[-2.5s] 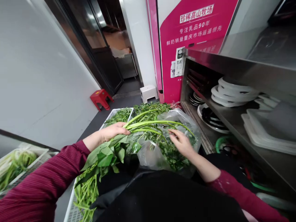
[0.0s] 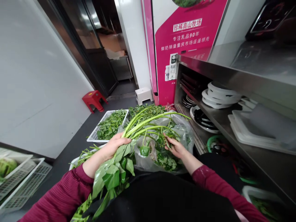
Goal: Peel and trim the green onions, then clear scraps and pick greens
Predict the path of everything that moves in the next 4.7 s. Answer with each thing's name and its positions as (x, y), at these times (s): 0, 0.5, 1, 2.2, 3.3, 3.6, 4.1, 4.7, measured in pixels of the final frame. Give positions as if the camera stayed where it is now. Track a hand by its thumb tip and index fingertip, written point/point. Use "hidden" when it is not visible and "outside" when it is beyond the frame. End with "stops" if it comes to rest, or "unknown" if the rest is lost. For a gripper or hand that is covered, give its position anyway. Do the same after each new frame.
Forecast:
bunch of water spinach: (127, 139) (135, 142) (121, 145) (127, 145) (139, 145) (143, 146) (145, 147) (125, 132)
left hand: (131, 140)/(131, 138) (138, 145)/(138, 143) (127, 148)/(128, 148) (133, 149)/(134, 146) (143, 148)/(142, 147) (147, 149)/(149, 146) (149, 150)/(151, 149) (132, 132)/(130, 132)
right hand: (166, 138)/(164, 136) (167, 125)/(163, 129) (174, 133)/(174, 137) (171, 131)/(171, 136) (167, 142)/(168, 145) (154, 146)/(154, 146) (156, 145)/(155, 149) (162, 153)/(167, 144)

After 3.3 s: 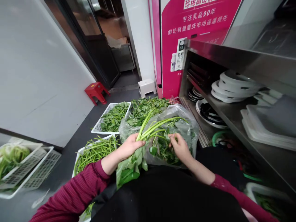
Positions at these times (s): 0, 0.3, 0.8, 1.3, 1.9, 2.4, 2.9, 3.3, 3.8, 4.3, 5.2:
bunch of water spinach: (141, 139) (146, 141) (148, 141) (126, 126) (153, 130) (160, 119) (139, 129) (128, 133) (123, 135) (128, 138) (134, 143)
left hand: (145, 142)/(145, 141) (150, 144)/(152, 141) (152, 145)/(154, 144) (134, 127)/(132, 126) (156, 127)/(153, 124) (150, 136)/(152, 119) (132, 150)/(132, 149) (122, 146)/(124, 146) (117, 152)/(118, 151) (122, 154)/(123, 151) (128, 156)/(127, 152)
right hand: (171, 137)/(172, 140) (158, 141)/(157, 140) (160, 140)/(158, 144) (165, 147)/(170, 138) (163, 129)/(164, 131) (159, 128)/(158, 125) (151, 130)/(143, 122) (185, 113)/(182, 110) (170, 123)/(168, 119) (169, 120)/(171, 124) (159, 127)/(160, 127)

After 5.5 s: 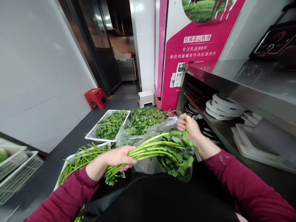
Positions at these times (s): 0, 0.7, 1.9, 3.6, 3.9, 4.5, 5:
bunch of water spinach: (141, 152) (143, 152) (136, 148) (144, 157) (143, 156) (144, 153) (141, 147)
handful of leafy spinach tips: (186, 136) (172, 148) (194, 147) hidden (176, 150) (179, 153) (192, 149)
left hand: (138, 164)/(136, 160) (141, 162)/(139, 159) (128, 160)/(129, 158) (140, 168)/(138, 165) (140, 168)/(138, 163) (144, 163)/(142, 160) (137, 157)/(136, 154)
right hand: (179, 118)/(180, 122) (157, 141)/(160, 144) (178, 139)/(177, 141) unknown

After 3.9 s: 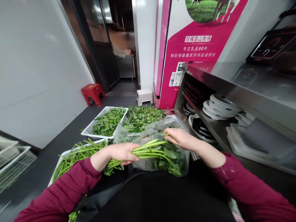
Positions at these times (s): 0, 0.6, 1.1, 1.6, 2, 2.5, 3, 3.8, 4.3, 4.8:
bunch of water spinach: (142, 151) (143, 149) (140, 143) (140, 141) (142, 142) (142, 145) (141, 150) (133, 145) (135, 147) (128, 139)
handful of leafy spinach tips: (175, 147) (176, 150) (185, 148) (180, 146) (182, 146) (187, 143) (174, 152) (169, 153) (134, 134) (110, 121)
left hand: (140, 162)/(138, 159) (144, 158)/(142, 155) (136, 152)/(135, 150) (138, 151)/(137, 149) (142, 150)/(139, 150) (143, 153)/(140, 151) (144, 156)/(141, 155) (133, 150)/(132, 150) (132, 150)/(135, 152) (127, 142)/(129, 144)
right hand: (168, 138)/(168, 138) (161, 143)/(162, 144) (176, 142)/(173, 141) (169, 140)/(166, 138) (173, 139)/(169, 140) (183, 129)/(181, 129) (160, 146)/(157, 146) (151, 135)/(150, 136) unknown

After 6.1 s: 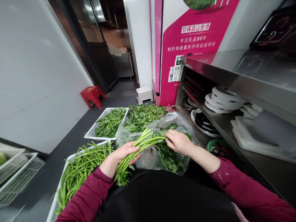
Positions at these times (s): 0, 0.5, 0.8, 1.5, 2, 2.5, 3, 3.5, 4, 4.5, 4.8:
bunch of water spinach: (139, 146) (146, 147) (146, 147) (148, 150) (142, 147) (140, 152) (143, 151) (142, 147) stops
handful of leafy spinach tips: (181, 138) (182, 152) (196, 133) (176, 140) (202, 132) (184, 139) (185, 133) (188, 143) (197, 140) (177, 150) (174, 150)
left hand: (140, 147)/(141, 149) (148, 149)/(149, 148) (149, 149)/(150, 148) (154, 152)/(152, 151) (142, 155)/(146, 150) (138, 161)/(144, 155) (141, 155)/(149, 153) (143, 150)/(147, 147) (142, 153)/(146, 149) (145, 151)/(148, 149) (147, 150)/(148, 148)
right hand: (167, 140)/(166, 139) (185, 130)/(182, 133) (184, 134)/(181, 125) (163, 151)/(163, 150) (200, 121)/(198, 122) (173, 143)/(167, 142) (169, 138)/(167, 137) (173, 141)/(173, 143) (188, 125)/(186, 126) (161, 147)/(163, 148) (159, 140)/(162, 144)

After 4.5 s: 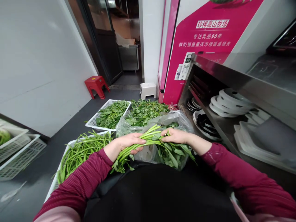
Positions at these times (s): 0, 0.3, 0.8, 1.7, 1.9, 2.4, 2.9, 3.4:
handful of leafy spinach tips: (178, 146) (175, 146) (199, 134) (178, 147) (189, 138) (175, 135) (189, 135) (178, 134)
left hand: (146, 143)/(149, 142) (148, 142)/(149, 141) (139, 146)/(143, 143) (143, 145)/(146, 142) (144, 144)/(145, 143) (149, 147)/(148, 146) (145, 139)/(144, 140) (144, 138)/(145, 140)
right hand: (162, 141)/(164, 143) (161, 135)/(163, 139) (196, 115)/(195, 117) (170, 138)/(169, 141) (191, 124)/(189, 128) (161, 144)/(159, 143) (191, 120)/(189, 121) (167, 138)/(164, 134)

